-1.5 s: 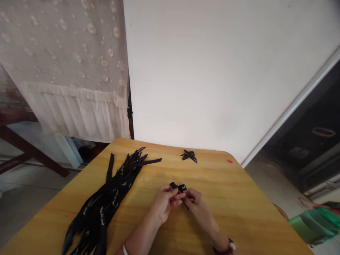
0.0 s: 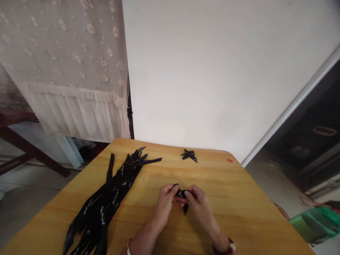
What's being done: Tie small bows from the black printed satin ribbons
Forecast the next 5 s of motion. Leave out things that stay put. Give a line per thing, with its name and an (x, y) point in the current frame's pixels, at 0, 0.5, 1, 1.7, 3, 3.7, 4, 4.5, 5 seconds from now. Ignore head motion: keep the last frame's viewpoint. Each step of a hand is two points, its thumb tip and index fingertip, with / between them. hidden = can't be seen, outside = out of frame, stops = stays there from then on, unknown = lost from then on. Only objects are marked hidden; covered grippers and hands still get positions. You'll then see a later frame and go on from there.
black printed ribbon bow: (182, 194) (182, 194) (186, 197) (188, 209) (184, 195) (182, 194) (185, 193) (188, 192) (185, 191)
left hand: (181, 185)/(179, 191) (179, 184)/(179, 190) (186, 194)/(187, 194) (189, 201)/(192, 205) (183, 190)/(184, 192) (181, 187)/(180, 191) (184, 190)/(182, 189) (186, 195)/(184, 194) (181, 189)/(179, 187)
right hand: (185, 191)/(188, 198) (187, 190)/(189, 197) (189, 186)/(189, 193) (184, 194)/(186, 201) (192, 183)/(186, 192) (184, 191)/(188, 199) (187, 187)/(189, 195) stops

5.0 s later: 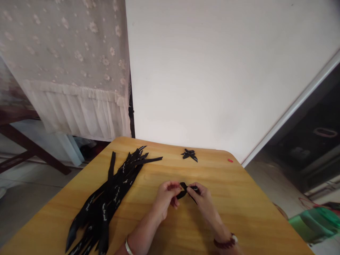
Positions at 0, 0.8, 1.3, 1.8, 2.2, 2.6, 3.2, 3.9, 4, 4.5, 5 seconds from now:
black printed ribbon bow: (186, 189) (187, 190) (186, 188) (183, 189) (183, 190) (188, 204) (187, 205) (184, 192) (183, 191) (185, 189) (187, 188)
left hand: (182, 187)/(180, 186) (183, 190)/(181, 190) (183, 190)/(181, 188) (183, 190)/(178, 187) (182, 188)/(178, 187) (189, 198)/(191, 198) (188, 197)/(190, 201) (183, 187)/(180, 189) (182, 186)/(178, 189) (181, 184)/(180, 186) (178, 184)/(178, 182)

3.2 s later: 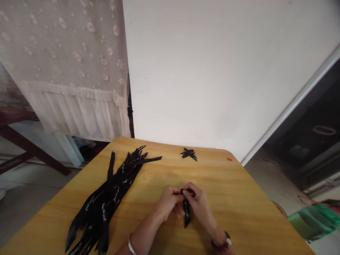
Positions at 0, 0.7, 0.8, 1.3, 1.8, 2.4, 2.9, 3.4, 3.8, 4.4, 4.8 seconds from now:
black printed ribbon bow: (186, 204) (183, 191) (182, 190) (184, 188) (186, 187) (183, 188) (183, 189) (182, 188) (181, 190) stops
left hand: (187, 196)/(189, 200) (182, 187)/(179, 189) (181, 185)/(177, 188) (180, 183)/(179, 185) (177, 183)/(177, 182) (180, 187)/(179, 181) (182, 189)/(180, 188) (180, 187)/(177, 185) (181, 189)/(178, 188) (183, 191)/(181, 189) (177, 180)/(176, 189)
right hand: (184, 191)/(184, 195) (190, 183)/(187, 190) (187, 185)/(186, 190) (186, 187)/(188, 192) (189, 185)/(191, 190) (185, 187)/(186, 191) (184, 188)/(185, 188) (187, 188)/(187, 188) (184, 189)/(186, 191) (183, 190)/(187, 195) (182, 190)/(185, 196)

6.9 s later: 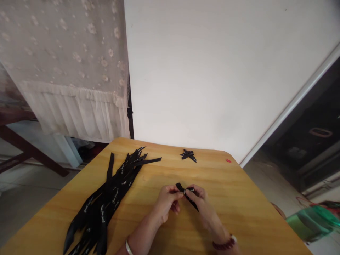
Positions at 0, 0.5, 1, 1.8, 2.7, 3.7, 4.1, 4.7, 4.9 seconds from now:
black printed ribbon bow: (184, 191) (188, 188) (183, 190) (183, 193) (188, 204) (183, 192) stops
left hand: (184, 193)/(181, 194) (176, 185)/(174, 183) (184, 194)/(181, 191) (184, 192)/(179, 191) (189, 204)/(191, 200) (182, 189)/(177, 190) (183, 189)/(178, 190) (182, 191)/(179, 188) (184, 192)/(181, 191)

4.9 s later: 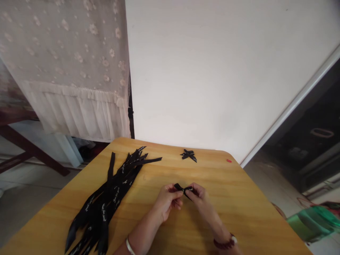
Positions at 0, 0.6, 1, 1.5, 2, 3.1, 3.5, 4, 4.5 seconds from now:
left hand: (185, 192)/(181, 190) (180, 187)/(177, 187) (181, 188)/(176, 187) (183, 190)/(178, 189) (184, 191)/(180, 190) (179, 180)/(180, 187) (186, 191)/(183, 189) (179, 186)/(176, 184) (182, 188)/(178, 186)
right hand: (185, 190)/(187, 194) (186, 189)/(188, 196) (192, 184)/(190, 188) (188, 186)/(187, 192) (184, 190)/(186, 195) (186, 190)/(187, 194) (185, 190)/(187, 194) (189, 188)/(190, 191) (191, 183)/(189, 192)

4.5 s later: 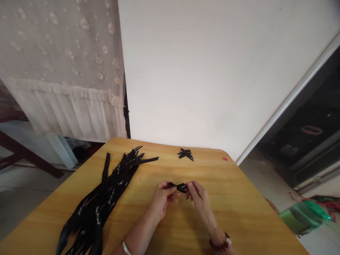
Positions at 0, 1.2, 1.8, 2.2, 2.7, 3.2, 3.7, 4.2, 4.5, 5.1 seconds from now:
right hand: (187, 183)/(186, 191) (184, 186)/(188, 196) (187, 185)/(187, 188) (181, 189)/(183, 197) (181, 190)/(183, 197) (183, 187)/(183, 195) (184, 187)/(183, 186) (187, 185)/(186, 188) (184, 190)/(183, 192) (181, 196)/(179, 198)

